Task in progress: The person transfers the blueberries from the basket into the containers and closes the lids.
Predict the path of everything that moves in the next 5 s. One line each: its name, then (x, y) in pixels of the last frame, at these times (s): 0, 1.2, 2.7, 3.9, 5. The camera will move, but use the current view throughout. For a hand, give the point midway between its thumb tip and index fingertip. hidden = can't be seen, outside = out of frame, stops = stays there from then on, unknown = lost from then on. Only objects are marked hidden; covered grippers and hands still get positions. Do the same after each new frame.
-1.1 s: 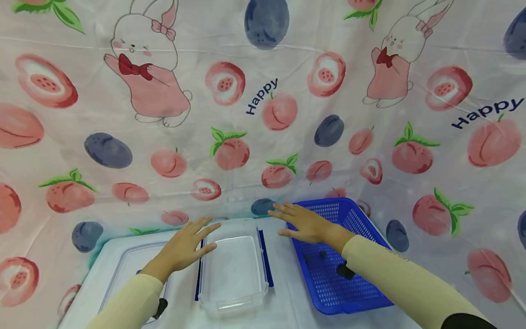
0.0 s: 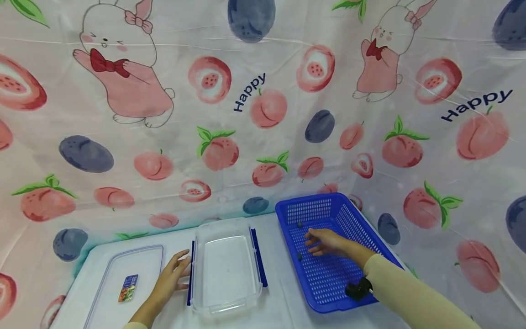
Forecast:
dark blueberry: (300, 258) (300, 258) hidden hidden (288, 238)
left hand: (191, 253) (190, 263) (193, 266) stops
right hand: (308, 234) (303, 251) (301, 253) (302, 240) (290, 235)

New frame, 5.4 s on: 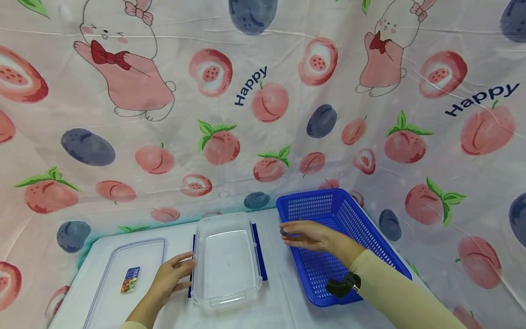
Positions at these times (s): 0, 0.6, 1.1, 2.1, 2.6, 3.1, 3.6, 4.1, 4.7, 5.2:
dark blueberry: (283, 231) (269, 237) (258, 241) (230, 250) (226, 251) (222, 261) (220, 272) (217, 277) (206, 289) (206, 289)
right hand: (283, 229) (270, 234) (259, 237) (231, 247) (226, 248) (221, 258) (219, 270) (217, 275) (217, 272) (247, 222)

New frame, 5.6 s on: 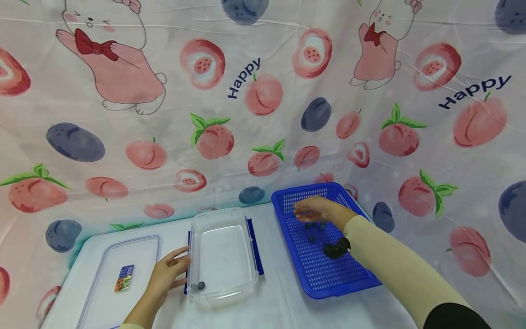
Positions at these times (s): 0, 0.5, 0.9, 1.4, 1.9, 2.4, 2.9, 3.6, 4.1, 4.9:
dark blueberry: (312, 239) (312, 239) (312, 239) (310, 239) hidden hidden hidden (288, 228) (278, 233) (252, 236)
right hand: (295, 208) (313, 232) (312, 237) (309, 236) (308, 224) (308, 223) (302, 223) (289, 227) (278, 230) (252, 235)

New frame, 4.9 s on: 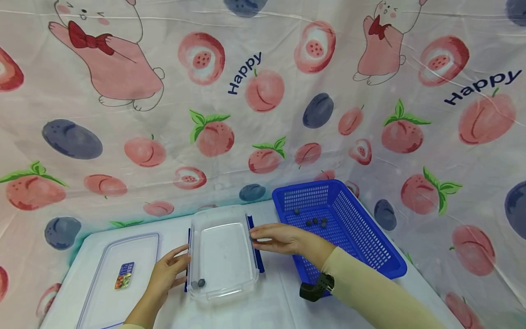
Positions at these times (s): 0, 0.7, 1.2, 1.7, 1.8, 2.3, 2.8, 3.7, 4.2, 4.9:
dark blueberry: (252, 235) (236, 247) (228, 250) (219, 253) (218, 253) (215, 260) (215, 266) (202, 273) stops
right hand: (252, 234) (237, 243) (229, 247) (219, 251) (218, 252) (215, 259) (215, 266) (227, 228) (301, 198) (324, 219)

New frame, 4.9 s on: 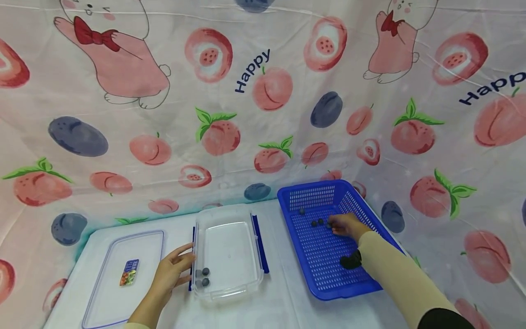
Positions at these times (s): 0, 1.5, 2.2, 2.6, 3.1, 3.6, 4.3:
dark blueberry: (329, 226) (325, 226) (320, 232) (314, 235) (298, 233) (288, 234) (262, 242)
right hand: (331, 222) (326, 223) (322, 227) (315, 230) (302, 229) (288, 230) (263, 239)

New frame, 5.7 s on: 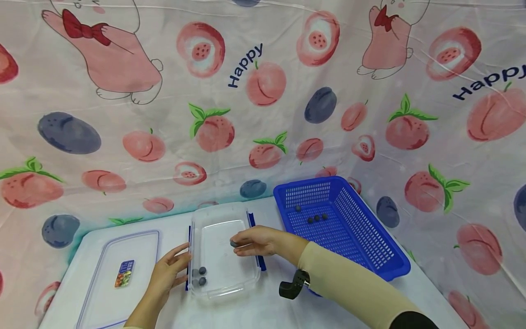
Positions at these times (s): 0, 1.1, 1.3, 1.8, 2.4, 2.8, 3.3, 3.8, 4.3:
dark blueberry: (233, 243) (222, 247) (219, 248) (219, 254) (217, 263) (218, 268) (207, 273) stops
right hand: (233, 242) (220, 245) (219, 246) (218, 252) (217, 262) (218, 267) (218, 264) (223, 235) (273, 194)

